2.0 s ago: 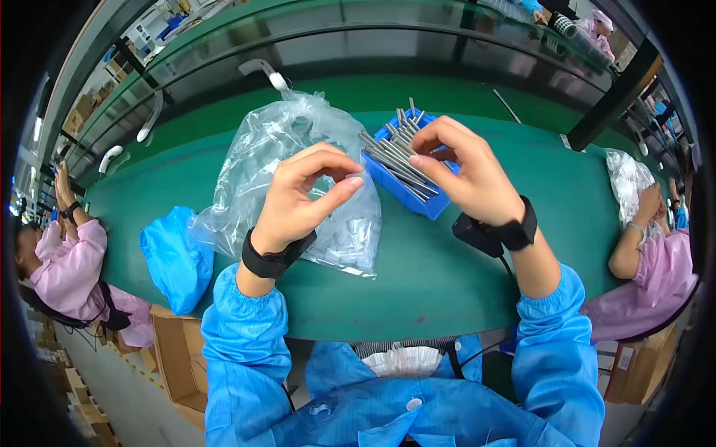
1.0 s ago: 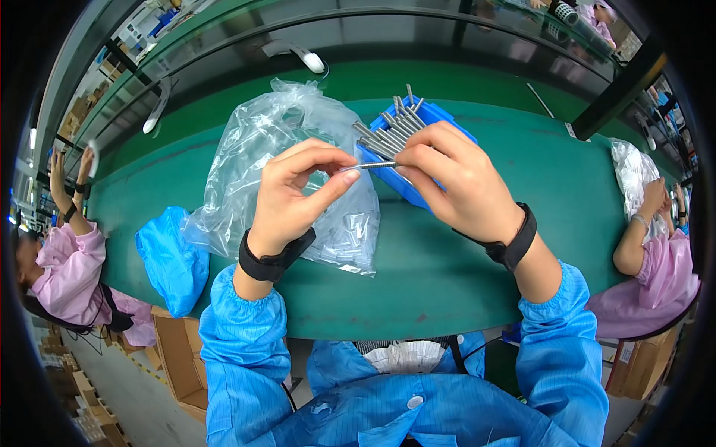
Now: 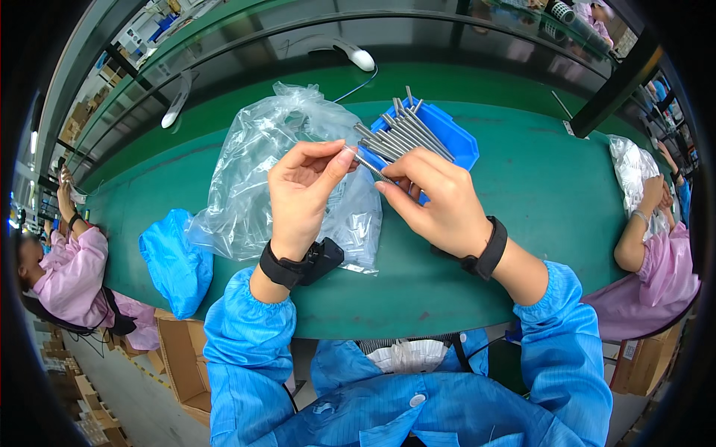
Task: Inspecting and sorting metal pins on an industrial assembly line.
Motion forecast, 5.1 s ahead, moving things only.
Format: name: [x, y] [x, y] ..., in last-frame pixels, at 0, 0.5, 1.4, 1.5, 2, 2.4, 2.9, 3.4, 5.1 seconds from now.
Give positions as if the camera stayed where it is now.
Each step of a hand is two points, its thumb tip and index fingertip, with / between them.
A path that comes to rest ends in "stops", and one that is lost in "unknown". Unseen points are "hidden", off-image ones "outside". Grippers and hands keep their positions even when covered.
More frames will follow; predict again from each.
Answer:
ribbed metal rod: [378, 173] [378, 175] [375, 180] [386, 195] [389, 196] [412, 164] [406, 152] [410, 136] [400, 151]
left hand: [344, 156]/[342, 145] [352, 165]/[349, 151] [360, 171]/[348, 157] [358, 172]/[348, 156] [361, 173]/[351, 160] [312, 144]/[312, 138] [321, 176]/[321, 171] [324, 155]/[310, 130] [320, 154]/[309, 140]
right hand: [389, 189]/[393, 178] [385, 188]/[388, 178] [379, 189]/[380, 184] [382, 187]/[378, 184] [388, 181]/[380, 182] [405, 152]/[406, 134] [408, 150]/[407, 133] [432, 142]/[439, 119] unknown

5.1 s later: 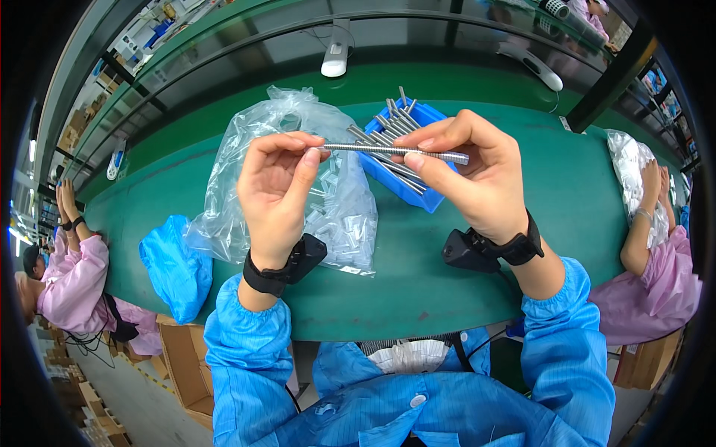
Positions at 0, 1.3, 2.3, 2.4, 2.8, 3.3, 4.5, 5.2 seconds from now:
ribbed metal rod: [394, 151] [384, 161] [393, 159] [385, 163] [363, 172] [360, 177] [424, 80] [462, 84]
small clear plastic sleeve: [321, 146] [320, 145] [337, 159] [330, 157] [315, 144] [319, 148] hidden hidden
left hand: [313, 157]/[302, 143] [312, 153]/[312, 135] [327, 165]/[333, 150] [324, 163]/[325, 141] [316, 153]/[307, 134] [325, 159]/[315, 147] [333, 192]/[328, 175] [320, 167]/[318, 157]

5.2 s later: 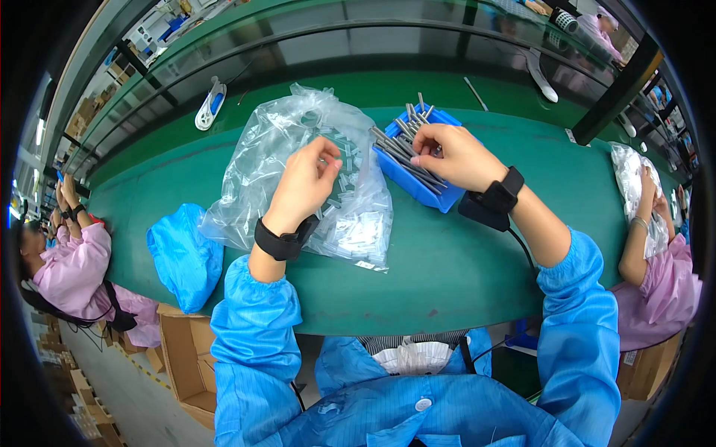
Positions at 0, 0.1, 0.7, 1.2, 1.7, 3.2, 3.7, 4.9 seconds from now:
ribbed metal rod: [416, 160] [415, 154] [397, 156] [398, 157] [396, 162] [384, 163] [384, 163] [384, 171]
left hand: [338, 165]/[336, 155] [340, 155]/[335, 144] [352, 160]/[350, 147] [357, 165]/[355, 152] [355, 169]/[360, 158] [352, 156]/[346, 143] [357, 160]/[351, 144] [347, 152]/[368, 148]
right hand: [416, 161]/[422, 155] [412, 153]/[415, 144] [410, 164]/[403, 154] unknown

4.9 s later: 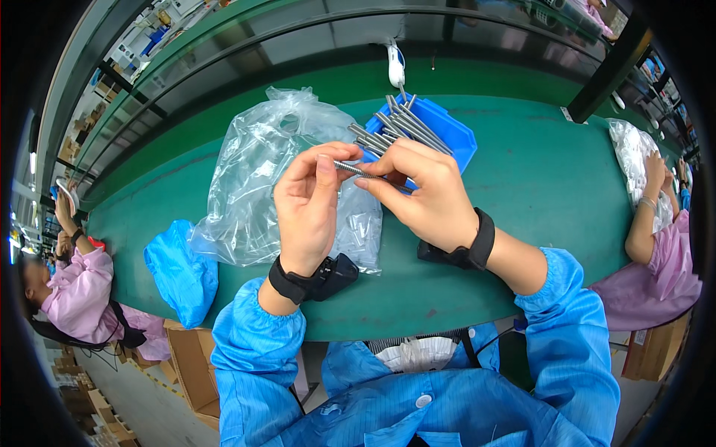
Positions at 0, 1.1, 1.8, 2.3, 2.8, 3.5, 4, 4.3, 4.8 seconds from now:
ribbed metal rod: [365, 173] [364, 173] [362, 177] [364, 179] [380, 148] [398, 149] [388, 133] [387, 148] [386, 151]
left hand: [322, 157]/[345, 150] [329, 161]/[344, 155] [334, 160]/[348, 156] [341, 169]/[353, 156] [307, 147]/[311, 140] [325, 192]/[327, 179] [319, 169]/[324, 164] [328, 166]/[336, 158] [333, 166]/[339, 155]
right hand: [365, 183]/[374, 175] [363, 183]/[374, 180] [363, 184]/[372, 183] [366, 178]/[364, 186] [383, 156]/[378, 139] [408, 143]/[392, 130] [415, 137]/[410, 122] [414, 155]/[409, 141] [412, 160]/[407, 146]

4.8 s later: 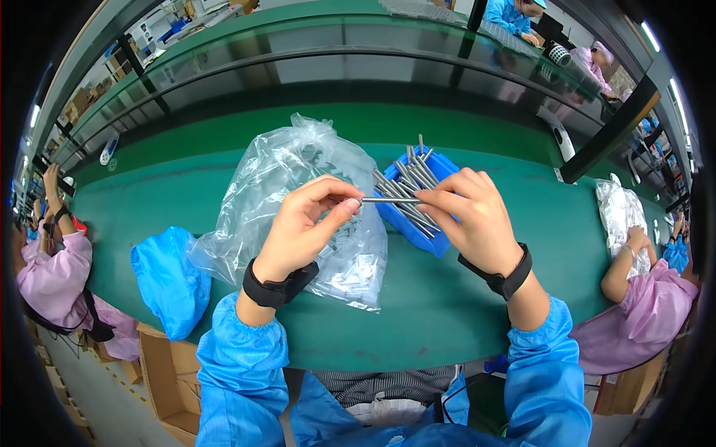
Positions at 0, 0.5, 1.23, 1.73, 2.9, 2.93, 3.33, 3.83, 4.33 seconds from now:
ribbed metal rod: [405, 200] [411, 204] [405, 203] [404, 202] [400, 200] [400, 199] [395, 195] [384, 208] [381, 213]
small clear plastic sleeve: [360, 200] [351, 201] [358, 204] [359, 201] [356, 197] [356, 196] [349, 177] [342, 187] [341, 187]
left hand: [354, 206]/[361, 197] [345, 207]/[352, 195] [349, 204]/[359, 199] [352, 207]/[359, 195] [349, 197]/[353, 192] [349, 197]/[352, 192] [342, 189]/[337, 168] [344, 192]/[337, 174] [345, 193]/[337, 174]
right hand: [426, 211]/[424, 198] [420, 217]/[418, 203] [433, 212]/[430, 201] [431, 212]/[427, 200] [419, 205]/[427, 211] [419, 206]/[427, 211] [413, 209]/[422, 212] [399, 218]/[407, 226] [390, 230]/[395, 224]

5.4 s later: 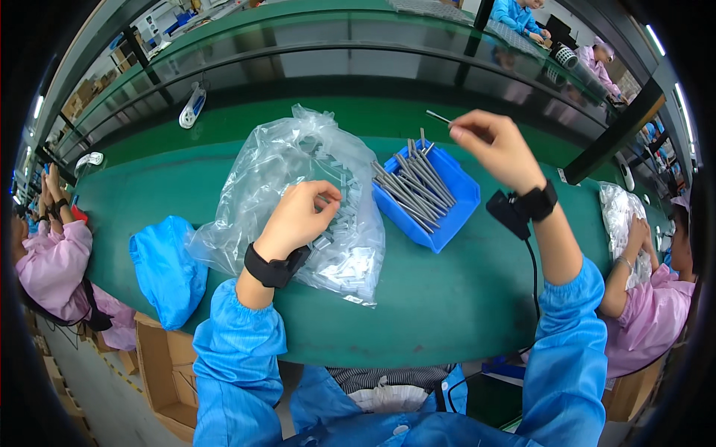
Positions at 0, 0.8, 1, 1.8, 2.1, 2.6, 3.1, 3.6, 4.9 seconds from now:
ribbed metal rod: [446, 121] [490, 130] [490, 130] [490, 130] [490, 130] [490, 130] [490, 130] [490, 130] hidden
ribbed metal rod: hidden [411, 206] [415, 197] [395, 206] [393, 207] [389, 207] [382, 201] [381, 203] [416, 187]
small clear plastic sleeve: hidden hidden hidden [353, 207] [353, 207] [353, 201] [349, 176] [349, 177] hidden
left hand: [336, 208]/[337, 199] [319, 230]/[321, 222] [320, 226]/[324, 219] [346, 210]/[351, 201] [348, 211]/[355, 201] [349, 204]/[353, 193] [342, 180]/[341, 165] [347, 185]/[344, 166] [328, 215]/[332, 204]
right hand: [456, 134]/[455, 131] [409, 209]/[414, 204] [413, 200]/[417, 193] [417, 214]/[422, 211] [416, 217]/[420, 213] [413, 219]/[415, 215] [397, 220]/[405, 218] [394, 225]/[402, 222] [420, 183]/[407, 167]

